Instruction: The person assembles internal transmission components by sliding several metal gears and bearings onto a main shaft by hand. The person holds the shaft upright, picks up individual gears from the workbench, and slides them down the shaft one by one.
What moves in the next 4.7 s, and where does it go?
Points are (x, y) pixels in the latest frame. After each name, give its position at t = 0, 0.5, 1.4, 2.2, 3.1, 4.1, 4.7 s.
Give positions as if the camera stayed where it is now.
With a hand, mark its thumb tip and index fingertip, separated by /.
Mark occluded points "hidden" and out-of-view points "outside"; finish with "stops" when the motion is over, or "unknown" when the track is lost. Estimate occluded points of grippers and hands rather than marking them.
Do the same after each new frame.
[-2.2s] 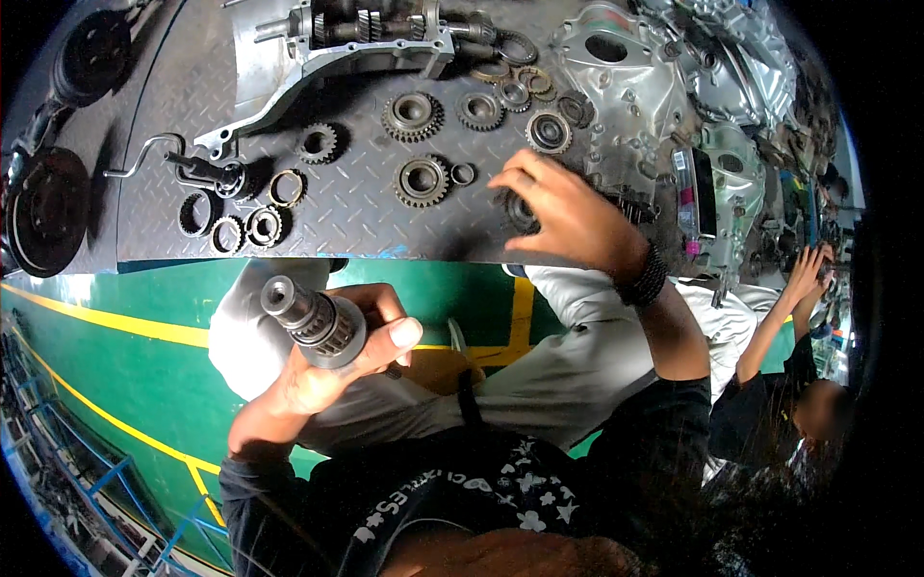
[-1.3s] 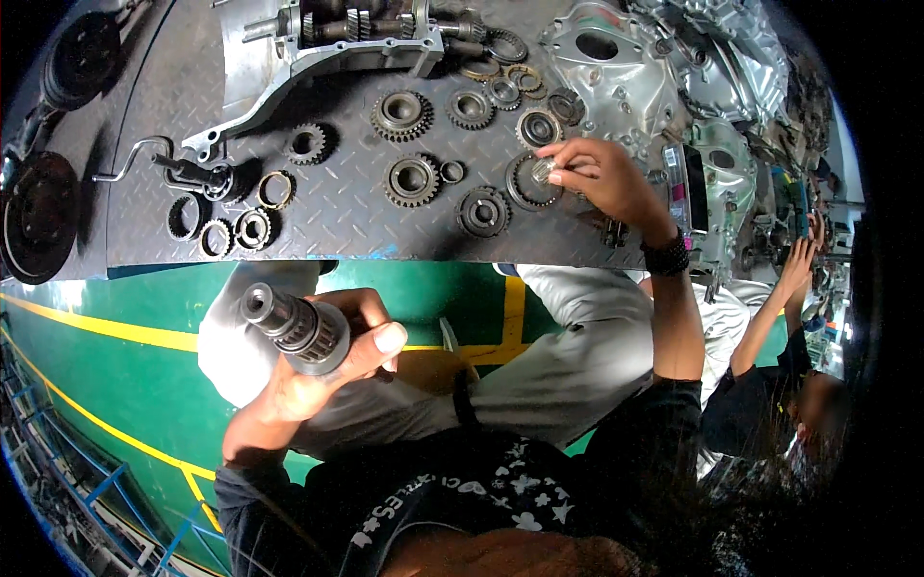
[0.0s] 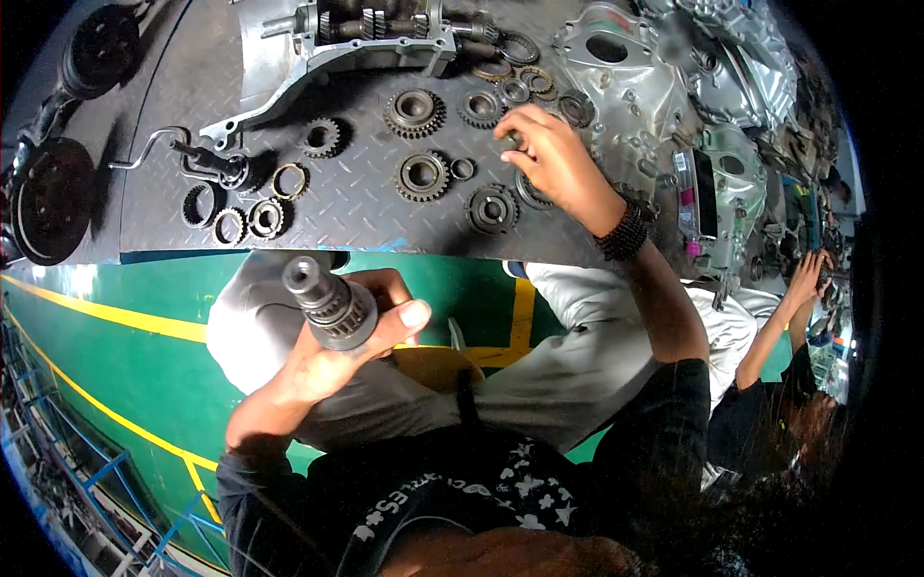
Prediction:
long splined steel main shaft: (329, 303) (319, 302) (379, 251) (414, 250) (392, 237) (380, 253) (384, 288)
helical steel gear: (321, 137) (321, 137) (397, 112) (380, 243) (359, 254) (358, 251) (346, 210)
small cylindrical metal bearing: (513, 140) (508, 120) hidden hidden hidden hidden hidden
left hand: (422, 306)/(399, 333) (410, 298)/(398, 320) (431, 267)/(426, 289) (465, 257)/(465, 227) (447, 250)/(445, 195) (438, 252)/(449, 268) (417, 233)/(438, 238)
right hand: (510, 153)/(505, 131) (515, 135)/(507, 119) (406, 55)/(347, 103) (434, 281)/(344, 218) (415, 259)/(364, 184) (384, 140)/(333, 138) (329, 184)/(334, 202)

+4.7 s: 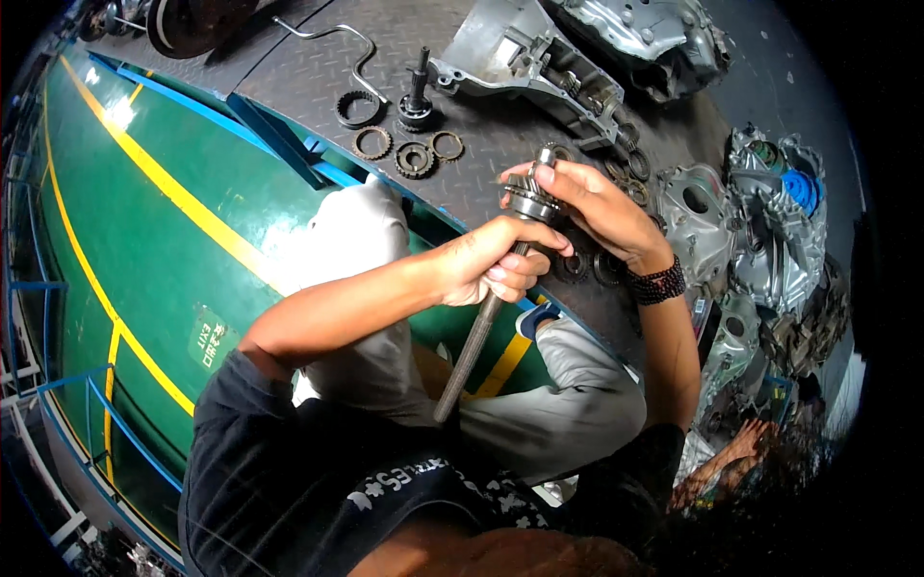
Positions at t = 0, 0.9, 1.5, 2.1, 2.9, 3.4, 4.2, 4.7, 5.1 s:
long splined steel main shaft: (508, 264) (505, 262) (535, 245) (546, 245) (538, 230) (530, 213) (538, 222) (537, 218) (524, 210)
helical steel gear: (534, 195) (531, 194) (557, 222) (606, 189) (604, 161) (533, 209) (536, 225) (532, 223) (521, 215)
left hand: (560, 241)/(567, 253) (559, 265)/(568, 252) (556, 277)/(553, 272) (556, 274)/(563, 266) (555, 262)/(557, 258) (548, 240)/(554, 212) (561, 265)/(567, 220) (554, 253)/(563, 226) (552, 247)/(556, 221)
right hand: (539, 171)/(514, 184) (542, 209)/(506, 173) (560, 271)/(527, 175) (617, 207)/(588, 147) (616, 179)/(584, 127) (527, 235)/(523, 176) (561, 207)/(535, 189) (560, 242)/(512, 180) (543, 219)/(528, 179)

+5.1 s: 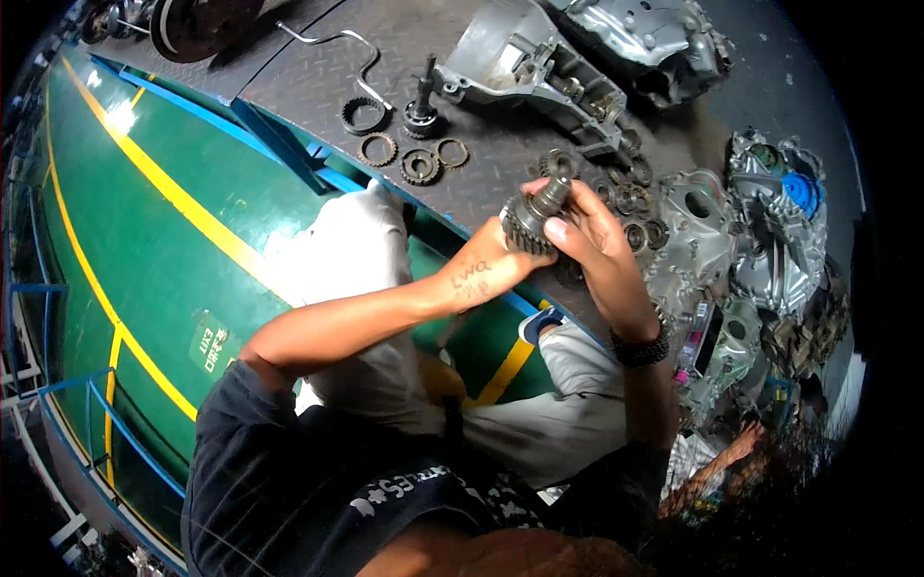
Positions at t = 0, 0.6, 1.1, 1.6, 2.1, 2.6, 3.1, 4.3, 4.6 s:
long splined steel main shaft: (531, 219) (524, 294) (464, 259) (453, 246) (455, 260) (464, 244) (471, 261) (465, 234) (466, 233)
helical steel gear: (530, 225) (509, 290) (458, 267) (449, 254) (461, 250) (464, 247) (464, 268) (458, 245) (460, 246)
splined synchronizer hub: (419, 166) (419, 166) (418, 166) (450, 143) (478, 200) (503, 172) (489, 197) stops
brass synchronizer ring: (452, 153) (452, 153) (452, 153) (452, 153) (452, 153) (452, 153) (452, 153) (456, 223) (455, 227)
left hand: (559, 256)/(563, 231) (529, 319)/(544, 286) (495, 296)/(498, 287) (488, 287)/(490, 276) (497, 282)/(497, 272) (493, 280)/(497, 268) (495, 295)/(499, 285) (490, 266)/(493, 222) (494, 270)/(498, 230)
right hand: (552, 229)/(537, 189) (541, 298)/(507, 253) (425, 192)/(419, 147) (474, 137)/(449, 127) (490, 220)/(470, 157) (507, 198)/(511, 129) (472, 203)/(494, 157) (474, 249)/(455, 153) (481, 247)/(460, 156)

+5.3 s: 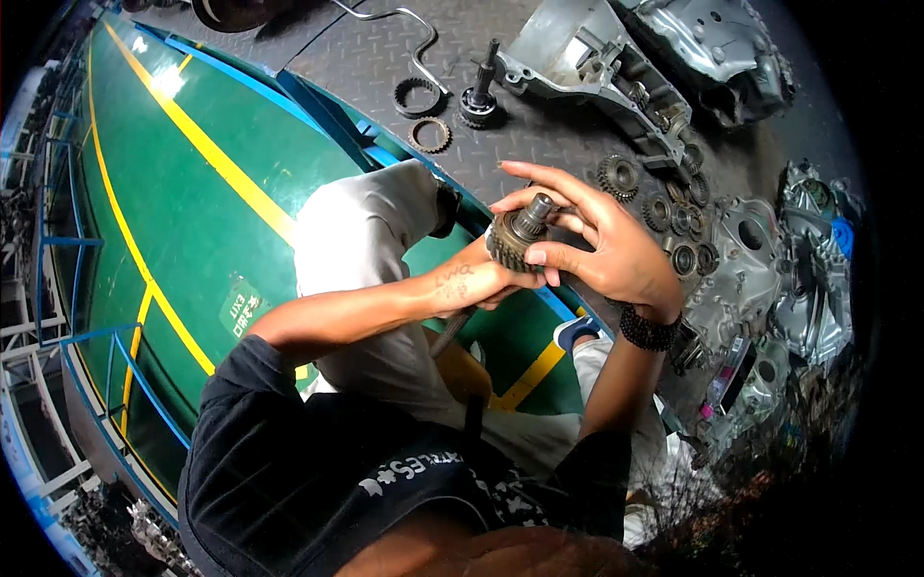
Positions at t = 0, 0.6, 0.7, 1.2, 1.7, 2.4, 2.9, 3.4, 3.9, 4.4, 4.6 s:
long splined steel main shaft: (517, 239) (523, 241) (523, 238) (500, 230) (504, 243) (513, 258) (516, 254) (492, 228) (507, 217) (511, 238) (507, 238)
helical steel gear: (515, 244) (514, 251) (515, 248) (496, 241) (498, 252) (506, 271) (509, 265) (487, 237) (502, 226) (511, 238) (507, 237)
splined synchronizer hub: (546, 191) (546, 191) (546, 191) (546, 191) (546, 191) (546, 191) (546, 191) (546, 191) (579, 174) (536, 213) (529, 209)
brass synchronizer ring: (520, 235) (532, 249) (536, 245) (529, 238) (529, 251) (545, 275) (522, 262) (504, 233) (510, 220) (519, 231) (514, 229)
left hand: (549, 287)/(563, 238) (548, 275)/(555, 262) (551, 273)/(555, 259) (534, 269)/(528, 250) (534, 285)/(543, 257) (548, 312)/(555, 289) (546, 313)/(550, 277) (539, 269)/(537, 251) (541, 260)/(543, 239) (551, 269)/(559, 204) (549, 265)/(564, 204)
right hand: (533, 259)/(511, 168) (534, 277)/(545, 175) (527, 273)/(547, 177) (522, 260)/(533, 188) (507, 289)/(534, 209) (546, 293)/(510, 201) (551, 304)/(536, 185) (570, 243)/(591, 158) (593, 175)/(576, 142) (535, 251)/(542, 132) (525, 249)/(530, 138)

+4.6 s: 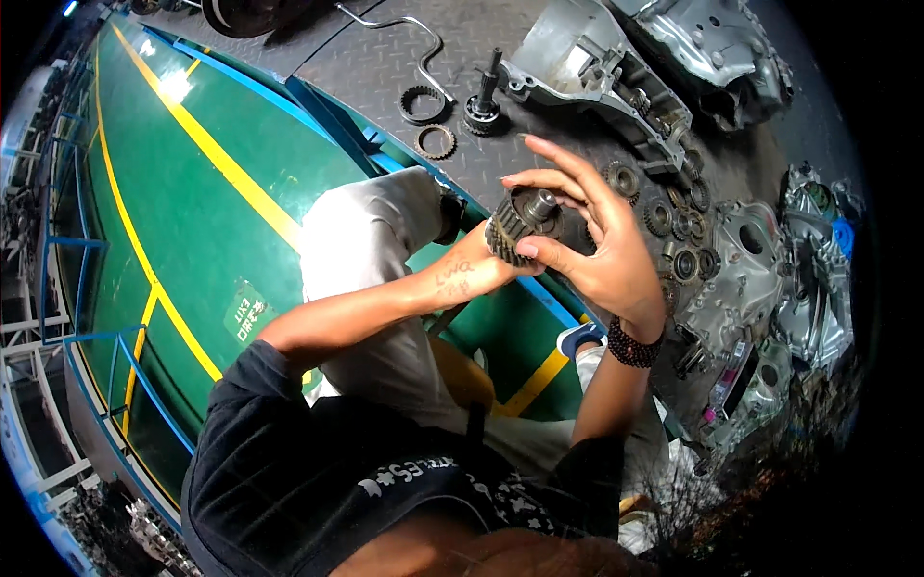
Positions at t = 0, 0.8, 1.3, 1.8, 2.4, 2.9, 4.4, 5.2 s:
long splined steel main shaft: (510, 242) (502, 277) (503, 271) (510, 264) (520, 251) (522, 259) (493, 313) (493, 312)
helical steel gear: (510, 241) (516, 249) (516, 253) (518, 256) (513, 249) (520, 258) (487, 310) (482, 307)
splined synchronizer hub: (530, 212) (527, 215) (534, 216) (545, 227) (543, 238) (552, 250) hidden (527, 175)
brass synchronizer ring: (515, 232) (519, 239) (519, 241) (523, 247) (520, 245) (529, 255) (490, 310) (486, 309)
left hand: (550, 268)/(564, 209) (548, 293)/(562, 288) (552, 290)/(561, 283) (554, 293)/(565, 253) (551, 274)/(567, 230) (554, 293)/(564, 257) (518, 337)/(536, 310) (508, 334)/(530, 299)
right hand: (526, 251)/(531, 143) (535, 238)/(531, 164) (543, 240)/(549, 153) (553, 262)/(560, 160) (529, 270)/(539, 193) (565, 291)/(544, 207) (541, 283)/(600, 192) (441, 166)/(440, 150)

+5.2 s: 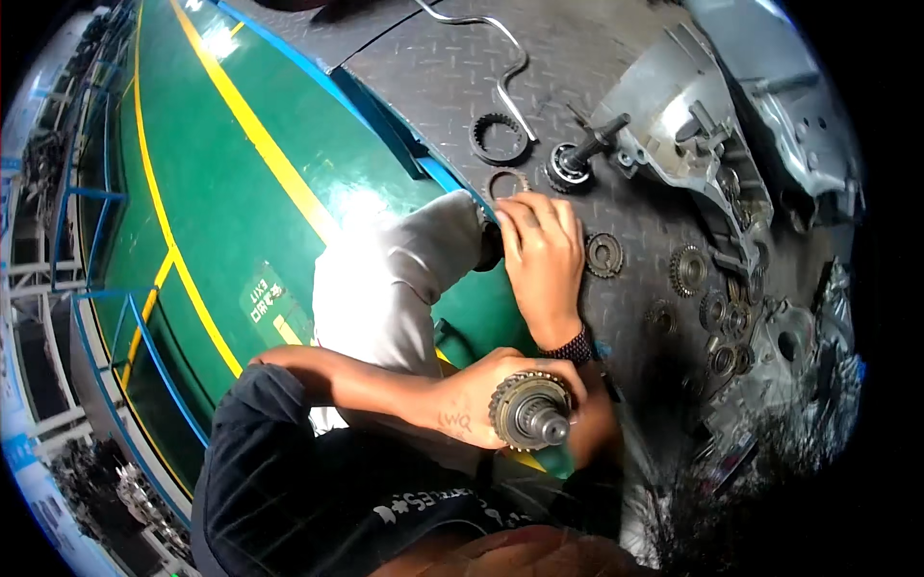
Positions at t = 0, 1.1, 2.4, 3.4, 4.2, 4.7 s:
long splined steel main shaft: (539, 417) (566, 323) (574, 400) (569, 328) (577, 346) (574, 339)
helical steel gear: (528, 410) (556, 331) (560, 400) (579, 334) (658, 338) (677, 317)
brass synchronizer ring: (533, 413) (561, 327) (566, 399) (585, 326) (673, 338) (689, 315)
dark internally toothed synchronizer sleeve: (500, 138) (710, 316) (609, 320) stops
toothed brass synchronizer ring: (507, 186) (507, 186) (521, 190) (548, 239) stops
left hand: (549, 446)/(578, 409) (591, 367)/(591, 354) (571, 433)/(586, 423) (590, 363)/(584, 349) (580, 383)/(598, 372) (596, 384)/(600, 370)
right hand: (510, 217)/(511, 199) (741, 355)/(719, 237) (521, 216)/(517, 177) (556, 361)/(571, 286) (647, 385)/(660, 276) (674, 345)/(683, 262)

